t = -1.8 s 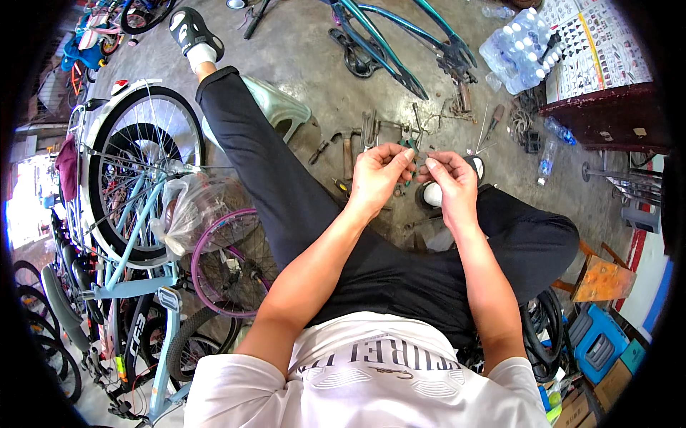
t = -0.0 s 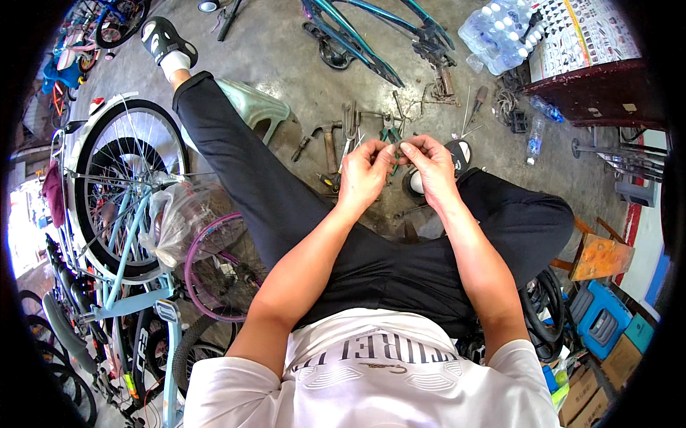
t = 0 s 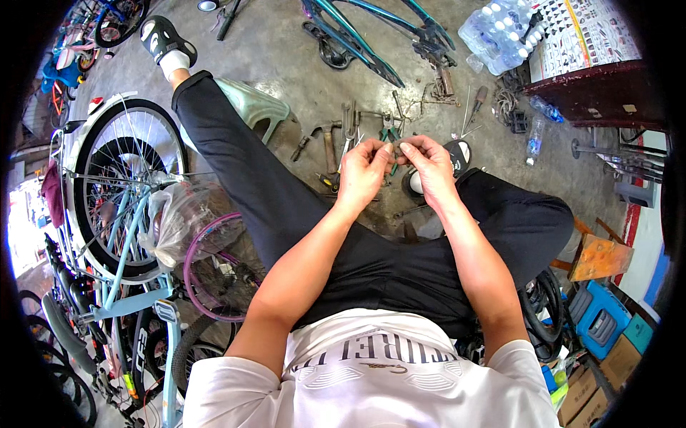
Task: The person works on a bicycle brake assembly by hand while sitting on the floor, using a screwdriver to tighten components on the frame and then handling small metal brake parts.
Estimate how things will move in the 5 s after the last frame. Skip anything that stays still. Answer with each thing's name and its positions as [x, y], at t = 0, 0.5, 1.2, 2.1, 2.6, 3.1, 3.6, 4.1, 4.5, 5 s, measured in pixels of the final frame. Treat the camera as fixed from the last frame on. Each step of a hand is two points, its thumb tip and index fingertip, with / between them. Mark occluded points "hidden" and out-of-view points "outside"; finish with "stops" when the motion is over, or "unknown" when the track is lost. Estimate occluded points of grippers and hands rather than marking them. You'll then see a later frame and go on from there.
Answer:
small metal bolt: [397, 150] [427, 135] [456, 113] [458, 73] [455, 67] [457, 67] [438, 126] [425, 130] [422, 132] [411, 131]
small rusty metal brake part: hidden hidden hidden hidden hidden hidden [422, 112] [418, 125] [413, 129] [408, 125]
left hand: [389, 148]/[390, 152] [369, 169]/[358, 174] [371, 176]/[365, 175] [422, 106]/[424, 103] [437, 67]/[435, 66] [433, 67]/[435, 65] [425, 114]/[432, 115] [420, 129]/[424, 129] [412, 124]/[418, 131] [401, 119]/[414, 129]
right hand: [405, 145]/[400, 142] [435, 133]/[427, 133] [457, 110]/[452, 116] [458, 71]/[466, 59] [457, 64]/[461, 58] [455, 64]/[462, 57] [445, 116]/[443, 121] [428, 128]/[428, 135] [423, 134]/[426, 138] [415, 132]/[419, 135]

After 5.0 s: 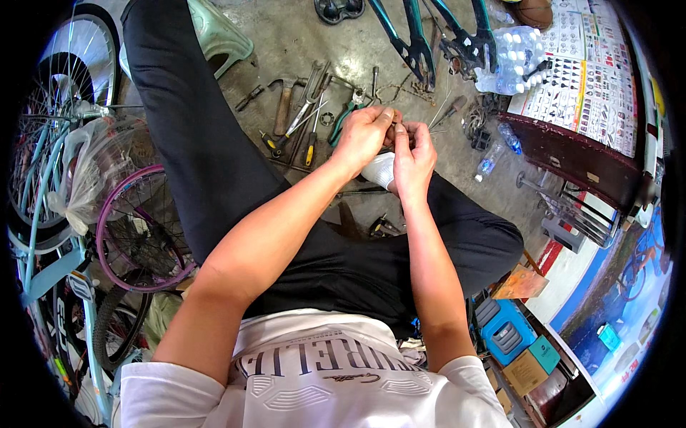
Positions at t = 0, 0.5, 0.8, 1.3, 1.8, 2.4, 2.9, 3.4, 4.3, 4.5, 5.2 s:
small metal bolt: [396, 123] [394, 126] [388, 133] [363, 159] [365, 158] [367, 153] [362, 155] [413, 127] [475, 80] stops
left hand: [391, 106]/[398, 121] [387, 107]/[388, 117] [381, 120]/[382, 124] [317, 137]/[311, 135] [307, 143]/[303, 136] [316, 135]/[309, 134] [338, 149]/[331, 144] [339, 126]/[327, 132] [455, 65]/[455, 73] [454, 63]/[456, 72] [400, 121]/[406, 127]
right hand: [400, 126]/[401, 130] [396, 131]/[397, 135] [389, 133]/[390, 136] [364, 159]/[368, 157] [363, 161]/[367, 159] [367, 161]/[371, 151] [362, 160]/[365, 156] [416, 137]/[415, 129] [475, 82]/[482, 79] [475, 81]/[481, 77] [469, 83]/[474, 82]

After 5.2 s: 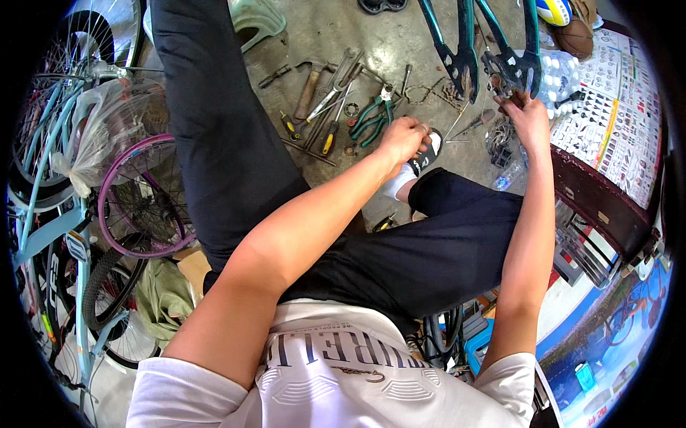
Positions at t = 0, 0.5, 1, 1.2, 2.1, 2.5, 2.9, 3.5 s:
left hand: [426, 125]/[431, 133] [406, 116]/[409, 124] [396, 117]/[398, 123] [392, 115]/[394, 123] [385, 116]/[387, 125] [380, 115]/[384, 125] [376, 118]/[380, 127] [363, 125]/[362, 128]
right hand: [502, 99]/[507, 99] [512, 98]/[514, 96] [520, 98]/[517, 106] [529, 96]/[501, 100] [512, 95]/[488, 76] [514, 102]/[487, 77] [511, 99]/[492, 79] [512, 112]/[480, 82]

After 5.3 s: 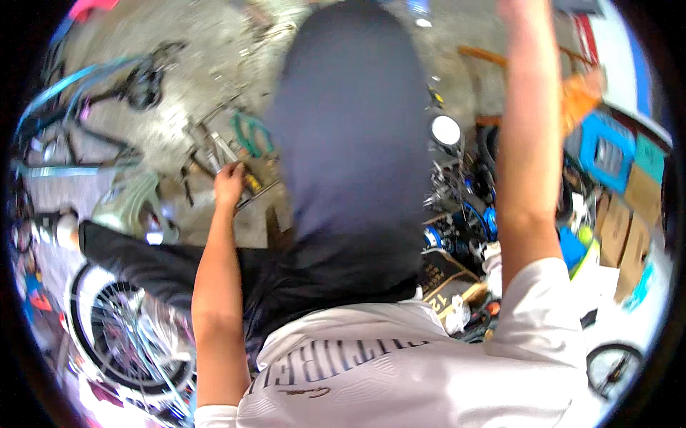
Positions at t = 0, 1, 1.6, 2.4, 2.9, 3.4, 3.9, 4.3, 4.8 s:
teal bicycle frame: [70, 123] [70, 123] [70, 123] [70, 123] [70, 123] [61, 127] [67, 134] stops
black and yellow T-handle hex driver: hidden hidden hidden hidden [505, 37] outside [205, 9] [198, 13] [195, 11]
left hand: [243, 165]/[241, 165] [233, 184]/[231, 182] [236, 193]/[235, 190] [247, 175]/[243, 169] [167, 176]/[162, 156] [81, 40]/[79, 46] [84, 46]/[84, 53] stops
right hand: outside [400, 214]/[397, 216] [401, 210]/[401, 212] [373, 163]/[377, 155] [501, 41]/[505, 36] outside [192, 8]/[199, 12] [187, 10]/[193, 14] [185, 9]/[189, 12]

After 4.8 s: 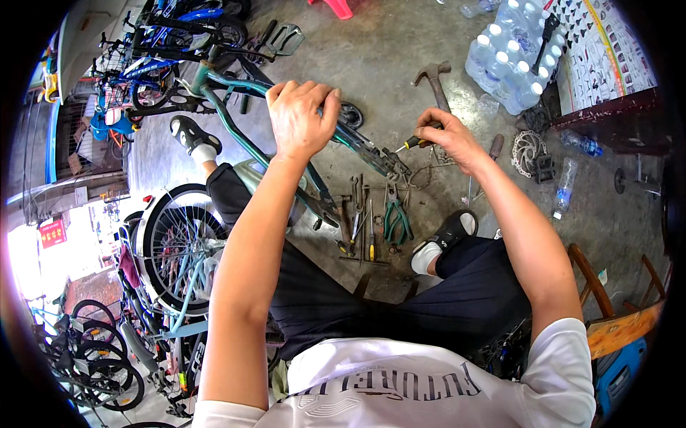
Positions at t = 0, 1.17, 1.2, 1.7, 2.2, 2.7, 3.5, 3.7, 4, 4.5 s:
right hand: [419, 131]/[419, 131] [402, 132]/[413, 118] [402, 132]/[413, 118] [401, 129]/[417, 116] [414, 122]/[420, 108] [447, 134]/[428, 113] [431, 126]/[429, 116] [422, 122]/[429, 120] [416, 109]/[430, 123] [422, 120]/[430, 114]

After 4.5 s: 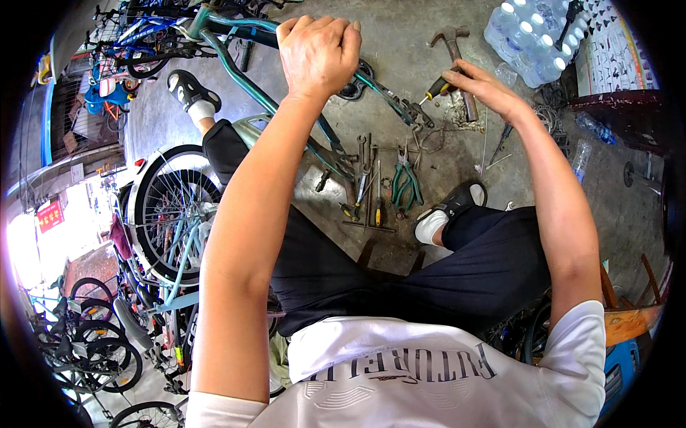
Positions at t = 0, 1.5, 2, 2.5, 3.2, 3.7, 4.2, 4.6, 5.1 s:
teal bicycle frame: [281, 75] [355, 94] [333, 91] [284, 73] stops
black and yellow T-handle hex driver: [443, 83] [459, 67] [459, 77] [449, 83] [442, 80] stops
right hand: [444, 74]/[449, 72] [453, 55]/[467, 72] [464, 67]/[452, 64] [449, 71]/[448, 66] [432, 63]/[437, 60] [452, 85]/[437, 67] [447, 83]/[438, 68] [445, 81]/[438, 73] [445, 75]/[431, 72]

